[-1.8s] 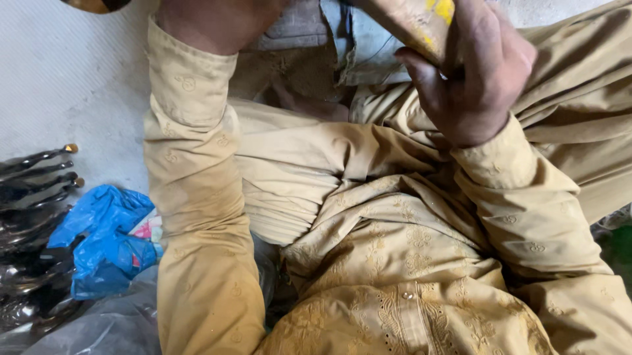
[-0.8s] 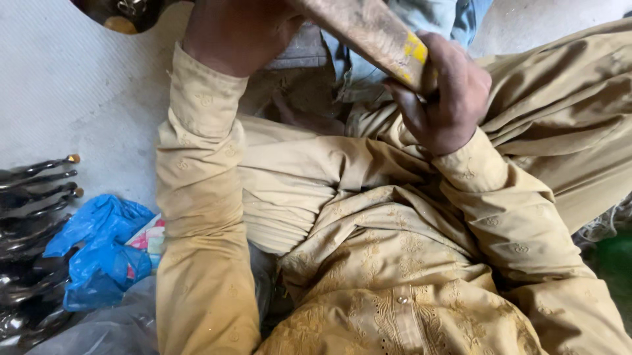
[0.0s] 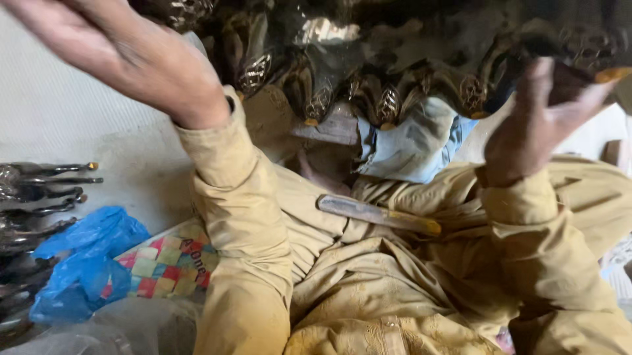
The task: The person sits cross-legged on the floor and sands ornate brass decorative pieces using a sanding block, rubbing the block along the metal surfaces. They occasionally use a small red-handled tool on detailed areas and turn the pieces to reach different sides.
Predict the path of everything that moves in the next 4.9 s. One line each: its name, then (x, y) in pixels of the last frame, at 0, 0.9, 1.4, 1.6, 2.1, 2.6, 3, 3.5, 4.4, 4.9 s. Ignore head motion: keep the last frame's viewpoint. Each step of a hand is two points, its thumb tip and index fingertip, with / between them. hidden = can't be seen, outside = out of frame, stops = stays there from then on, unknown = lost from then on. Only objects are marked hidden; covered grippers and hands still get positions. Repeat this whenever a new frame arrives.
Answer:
flat wooden block with yellow paint: (378, 215) (378, 215) (378, 215) (378, 215) (378, 215) (357, 203) (414, 205) (472, 53) (441, 93) (459, 94)
small metal chisel with red grip: (49, 45) (162, 43) (207, 66) (208, 61) (218, 82) (334, 125) (366, 48) (375, 62) (374, 76) (375, 73)
large dark glossy scalloped decorative piece: (395, 44) (422, 3) (415, 6) (429, 10) (424, 20) (444, 74) stops
left hand: (73, 22)/outside (188, 52)/(200, 36) (226, 77)/(232, 60) (229, 68)/(240, 54) (234, 84)/(237, 72) (346, 98)/(345, 94) (385, 68)/(376, 36) (380, 63)/(382, 40) (382, 74)/(383, 62) (378, 77)/(392, 55)
right hand: (530, 78)/(539, 72) (616, 16)/(605, 9) outside (626, 1)/outside (612, 33)/outside (383, 215)/(371, 193) (438, 232)/(422, 197) (480, 107)/(513, 57) (446, 127)/(488, 85) (458, 124)/(488, 82)

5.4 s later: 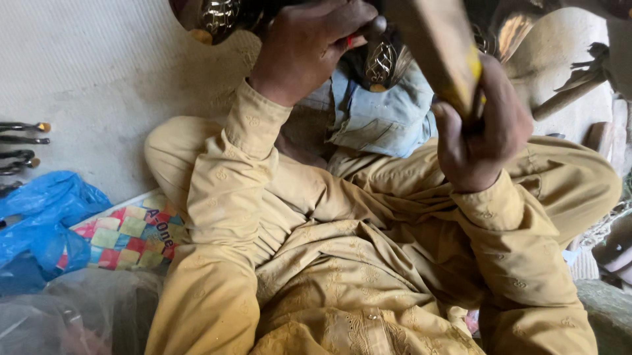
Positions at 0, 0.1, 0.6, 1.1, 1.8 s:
flat wooden block with yellow paint: (439, 47) (407, 47) (395, 47) (379, 50) (367, 59)
left hand: (362, 37)/(365, 21) (364, 37)/(366, 20) (358, 50)/(364, 35) (343, 54)/(362, 50) (339, 56)/(344, 50)
right hand: (433, 97)/(477, 49) (432, 98)/(472, 52) (413, 106)/(457, 59) (409, 114)/(451, 69) (403, 123)/(444, 77)

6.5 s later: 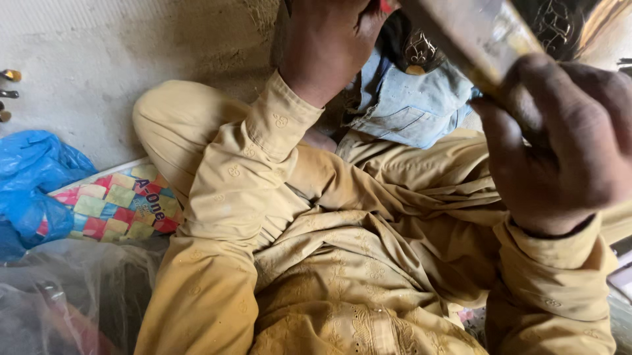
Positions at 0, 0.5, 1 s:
right hand: (501, 103)/(551, 65) (487, 106)/(528, 71) (486, 97)/(529, 70)

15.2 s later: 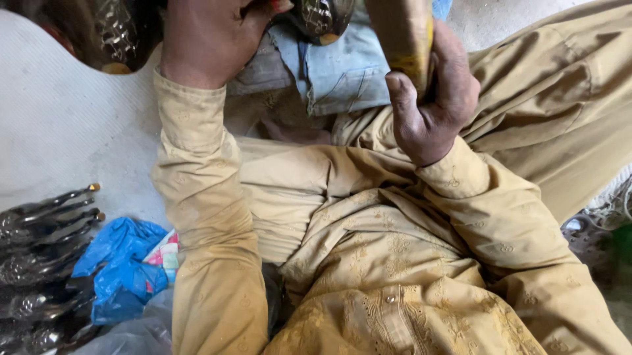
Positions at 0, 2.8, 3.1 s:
flat wooden block with yellow paint: (403, 30) (374, 33) (371, 34)
right hand: (378, 67)/(411, 17) (373, 71)/(402, 26) (368, 80)/(401, 32)

